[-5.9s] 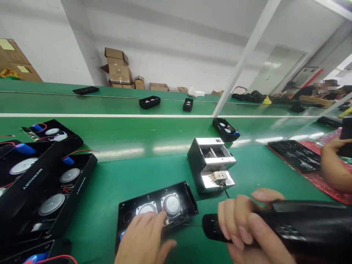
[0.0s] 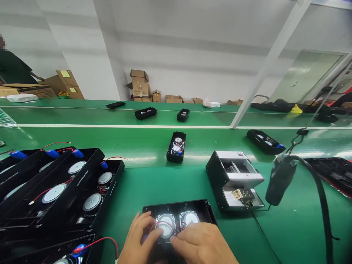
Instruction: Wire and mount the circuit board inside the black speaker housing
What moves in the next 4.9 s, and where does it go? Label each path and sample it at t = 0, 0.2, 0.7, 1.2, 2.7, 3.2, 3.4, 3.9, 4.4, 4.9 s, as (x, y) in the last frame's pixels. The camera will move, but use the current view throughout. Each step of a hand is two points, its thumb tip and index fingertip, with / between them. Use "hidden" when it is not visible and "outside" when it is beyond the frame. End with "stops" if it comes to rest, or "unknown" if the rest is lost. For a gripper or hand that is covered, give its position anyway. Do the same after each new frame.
green circuit board: hidden hidden (182, 247) (174, 242) (178, 248) (175, 249) (174, 250) (174, 251) hidden hidden
black speaker housing: (179, 221) (179, 223) (177, 223) (177, 221) (178, 220) (178, 220) (178, 220) (178, 221) (177, 229) (179, 233)
left hand: (158, 247)/(161, 232) (157, 250)/(160, 240) (168, 256)/(163, 241) (161, 246)/(164, 239) (162, 240)/(167, 255) (160, 240)/(167, 244) (160, 241)/(167, 247) (159, 242)/(165, 252) (158, 256)/(159, 257) (164, 255)/(162, 259)
right hand: (179, 243)/(177, 250) (178, 238)/(171, 246) (180, 240)/(173, 240) (176, 240)/(167, 241) (169, 236)/(170, 237) (168, 243)/(168, 239) (168, 243)/(166, 239) (167, 246)/(163, 238) (185, 236)/(173, 246) (177, 251)/(171, 263)

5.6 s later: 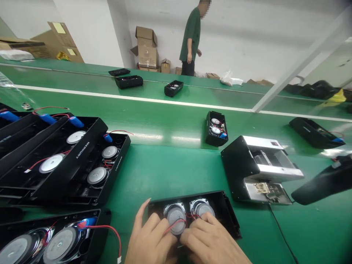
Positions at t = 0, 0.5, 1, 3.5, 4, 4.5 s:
black electric screwdriver: (325, 183) (325, 183) (325, 183) (350, 195) outside outside
green circuit board: hidden hidden hidden (199, 244) (200, 237) (201, 230)
black speaker housing: (190, 219) (191, 222) (194, 201) (195, 221) (195, 216) (195, 211)
left hand: (171, 235)/(170, 245) (173, 234)/(172, 242) (185, 225)/(173, 218) (176, 240)/(178, 246) unknown
right hand: (187, 240)/(187, 246) (190, 237)/(181, 242) (188, 229)/(186, 212) (316, 184)/(332, 187) outside (318, 204)/(314, 184)

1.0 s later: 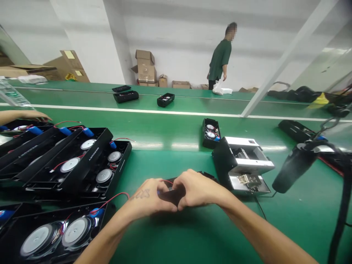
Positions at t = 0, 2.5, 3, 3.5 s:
black electric screwdriver: (294, 169) (307, 178) outside (297, 182)
green circuit board: hidden (190, 229) (192, 223) (193, 218)
black speaker housing: (184, 191) (187, 210) (187, 206) (187, 203)
left hand: (177, 210)/(168, 206) (171, 226)/(173, 231) unknown
right hand: (180, 213)/(178, 200) (281, 171)/(295, 173) (312, 166)/(341, 163) (263, 177)/(265, 166)

